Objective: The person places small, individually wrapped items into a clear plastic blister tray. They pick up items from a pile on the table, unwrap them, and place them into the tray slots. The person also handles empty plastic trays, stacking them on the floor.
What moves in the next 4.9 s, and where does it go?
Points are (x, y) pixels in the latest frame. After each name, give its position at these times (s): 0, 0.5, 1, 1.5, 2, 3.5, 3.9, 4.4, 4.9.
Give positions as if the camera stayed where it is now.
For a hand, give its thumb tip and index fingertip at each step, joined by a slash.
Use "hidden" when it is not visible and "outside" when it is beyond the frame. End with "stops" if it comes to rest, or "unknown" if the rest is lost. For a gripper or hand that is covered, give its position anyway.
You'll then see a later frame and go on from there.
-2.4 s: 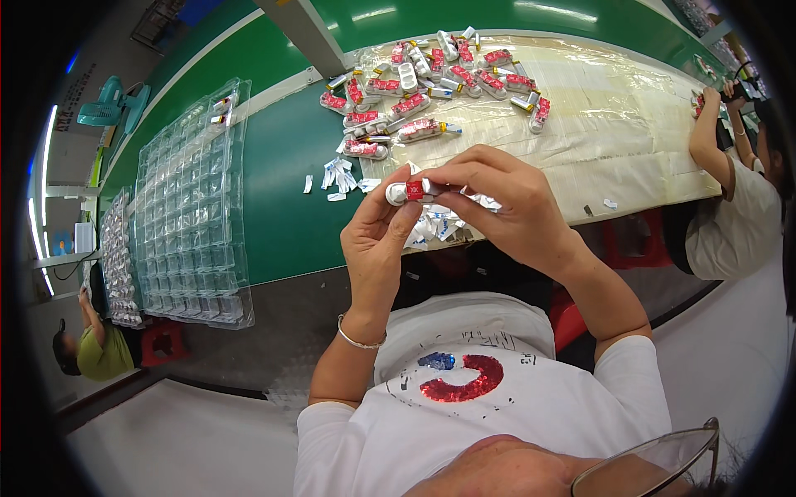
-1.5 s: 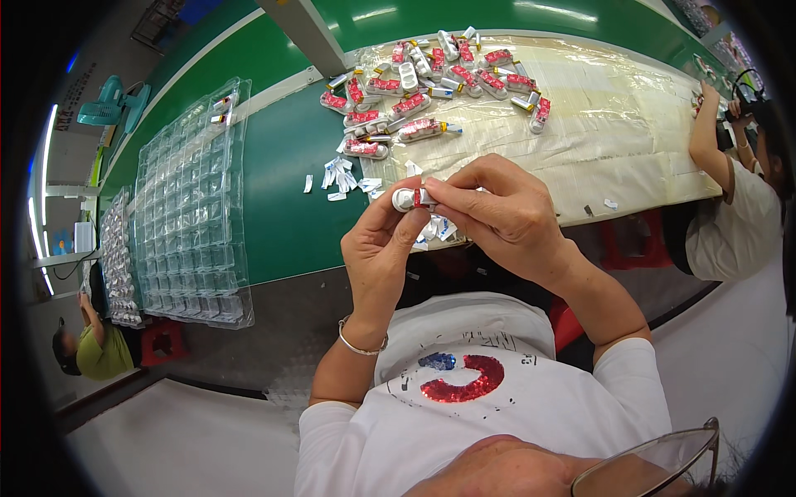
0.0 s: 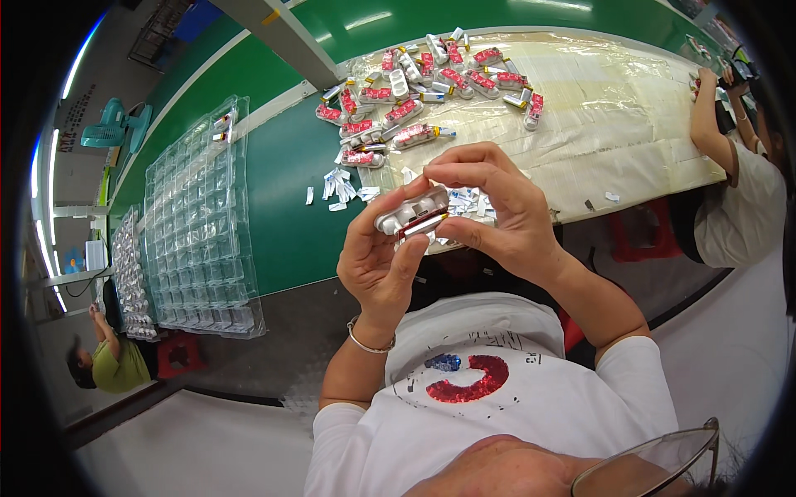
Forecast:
small white module with red circuit board and battery: (413, 214) (407, 216) (396, 182) (397, 190) (402, 194) (218, 148) (218, 156) stops
small white module with red circuit board and battery: (413, 135) (413, 135) (413, 135) (413, 135) (413, 135) (413, 138) (426, 166) (427, 206) (433, 206)
left hand: (419, 241)/(389, 191) (415, 235)/(387, 192) (367, 186)/(374, 168) (370, 191)/(386, 170) (409, 209)/(397, 179) (223, 156)/(220, 136) (417, 144)/(421, 117) (433, 173)/(448, 178) (426, 182)/(434, 186)
right hand: (439, 232)/(431, 173) (433, 226)/(425, 178) (424, 181)/(410, 159) (420, 185)/(409, 170) (427, 199)/(416, 169) (455, 147)/(452, 122) (453, 167)/(443, 150) (460, 180)/(450, 161) (456, 191)/(462, 186)

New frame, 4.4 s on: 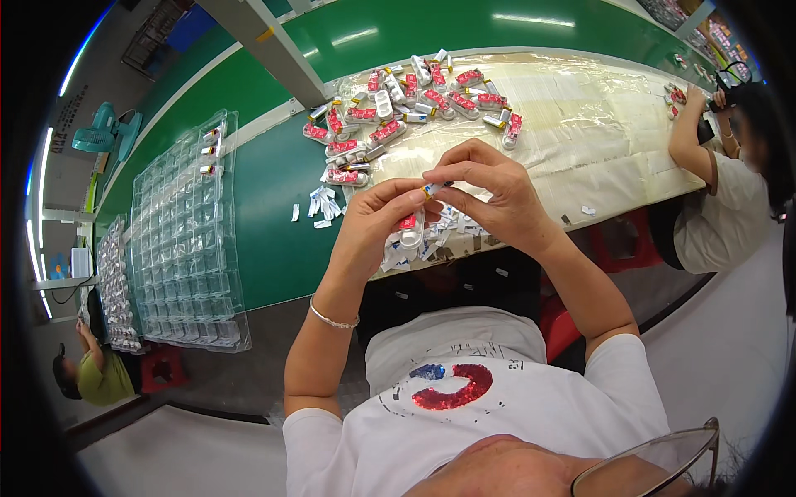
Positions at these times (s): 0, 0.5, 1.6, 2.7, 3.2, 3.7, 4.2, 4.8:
small white module with red circuit board and battery: (409, 224) (415, 223) (416, 217) (409, 231) (394, 194) (390, 200) stops
left hand: (416, 191)/(430, 196) (408, 200)/(416, 204) (399, 191)/(405, 196) (398, 199)/(411, 196) (407, 211)/(393, 176) (397, 210)/(386, 181) (399, 215)/(388, 183) (403, 213)/(392, 182)
right hand: (441, 198)/(432, 180) (438, 209)/(443, 204) (434, 200)/(444, 198) (441, 196)/(429, 177) (441, 175)/(427, 155) (425, 200)/(413, 176) (427, 210)/(405, 185) (428, 212)/(409, 183)

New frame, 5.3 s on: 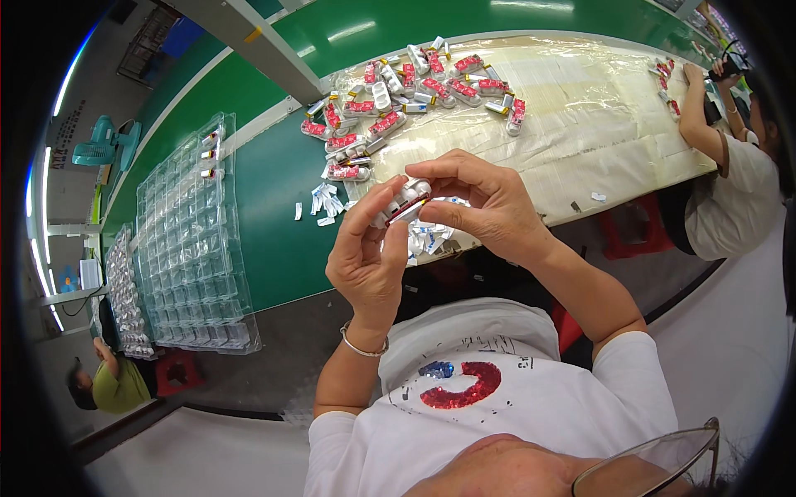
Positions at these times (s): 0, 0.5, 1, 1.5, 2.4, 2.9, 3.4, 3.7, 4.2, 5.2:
small white module with red circuit board and battery: (403, 203) (406, 196) (391, 184) (199, 199) (207, 197) stops
small white module with red circuit board and battery: (516, 116) (516, 116) (516, 116) (494, 129) (439, 149) (403, 210) (407, 224) (408, 225) (408, 221) (404, 218)
left hand: (399, 223)/(383, 187) (389, 197)/(395, 178) (373, 191)/(378, 173) (201, 205)/(198, 195) (305, 184)/(318, 181) (394, 186)/(404, 173) (401, 196)/(408, 194) (400, 195)/(406, 196) (404, 192)/(409, 192) (401, 188)/(404, 189)
right hand: (425, 217)/(411, 174) (418, 183)/(413, 180) (446, 161)/(437, 154) (511, 144)/(507, 118) (453, 160)/(447, 136) (428, 186)/(421, 165) (433, 201)/(421, 189) (429, 200)/(437, 195) (431, 199)/(441, 194) (424, 195)/(436, 192)

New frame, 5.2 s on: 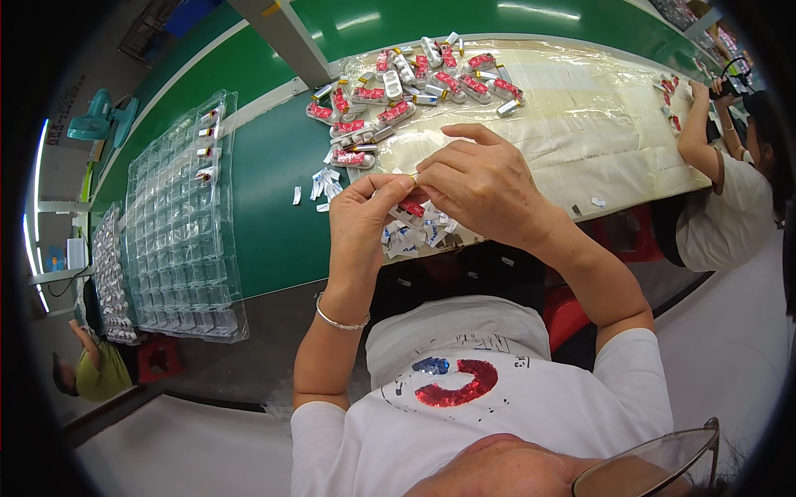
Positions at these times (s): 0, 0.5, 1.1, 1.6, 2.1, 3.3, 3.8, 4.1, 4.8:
small white module with red circuit board and battery: (409, 209) (410, 207) (406, 221) (404, 193) (393, 196) (386, 211) (414, 206) (415, 210) (388, 192)
left hand: (407, 178)/(409, 179) (407, 180)/(410, 179) (392, 183)/(403, 181) (404, 200)/(407, 171) (402, 211)/(396, 179) (406, 222)/(399, 189) (404, 234)/(390, 202) (405, 234)/(396, 206) (381, 204)/(379, 182)
right hand: (431, 187)/(444, 184) (429, 177)/(438, 179) (433, 184)/(422, 167) (434, 172)/(428, 157) (430, 195)/(419, 179) (434, 214)/(405, 194) (424, 221)/(411, 169) (423, 216)/(410, 177) (418, 178)/(401, 175)

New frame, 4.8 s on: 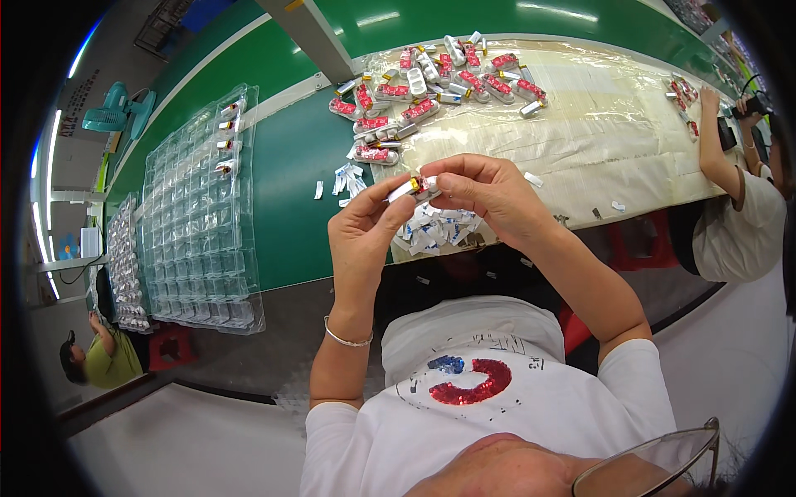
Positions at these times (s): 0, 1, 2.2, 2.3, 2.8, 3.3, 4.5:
small white module with red circuit board and battery: (414, 189) (214, 194) stops
small white module with red circuit board and battery: (499, 88) (496, 112) (417, 234) (418, 236) (419, 231) (425, 227) (437, 226)
left hand: (405, 201)/(403, 179) (218, 194)/(223, 181) (412, 192)/(432, 193) (413, 191)/(429, 195) (419, 190)/(430, 196) (422, 189)/(431, 196) (420, 184)/(420, 174)
right hand: (442, 176)/(424, 173) (491, 130)/(495, 104) (455, 197)/(445, 183) (453, 204)/(444, 192) (451, 200)/(449, 191) (448, 191)/(447, 189) (461, 188)/(451, 172)

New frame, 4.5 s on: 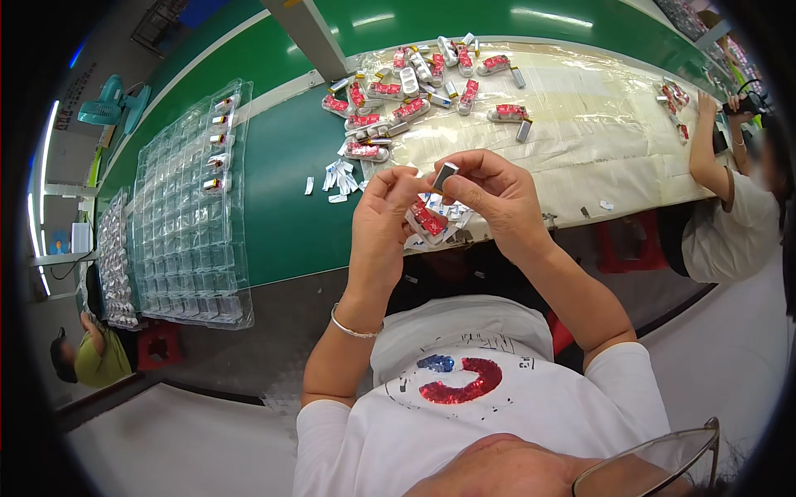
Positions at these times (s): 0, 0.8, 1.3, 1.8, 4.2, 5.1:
small white module with red circuit board and battery: (427, 220) (412, 197) (404, 200) (405, 204) (205, 207) (211, 205)
small white module with red circuit board and battery: (507, 113) (507, 113) (507, 113) (507, 113) (510, 112) (435, 185)
left hand: (410, 180)/(410, 170) (417, 213)/(406, 175) (412, 214)/(402, 176) (412, 211)/(407, 179) (203, 210)/(200, 200) (380, 198)/(366, 148)
right hand: (451, 183)/(441, 168) (446, 203)/(439, 178) (434, 211)/(426, 189) (437, 217)/(424, 197) (531, 135)/(536, 124) (466, 177)/(456, 163)

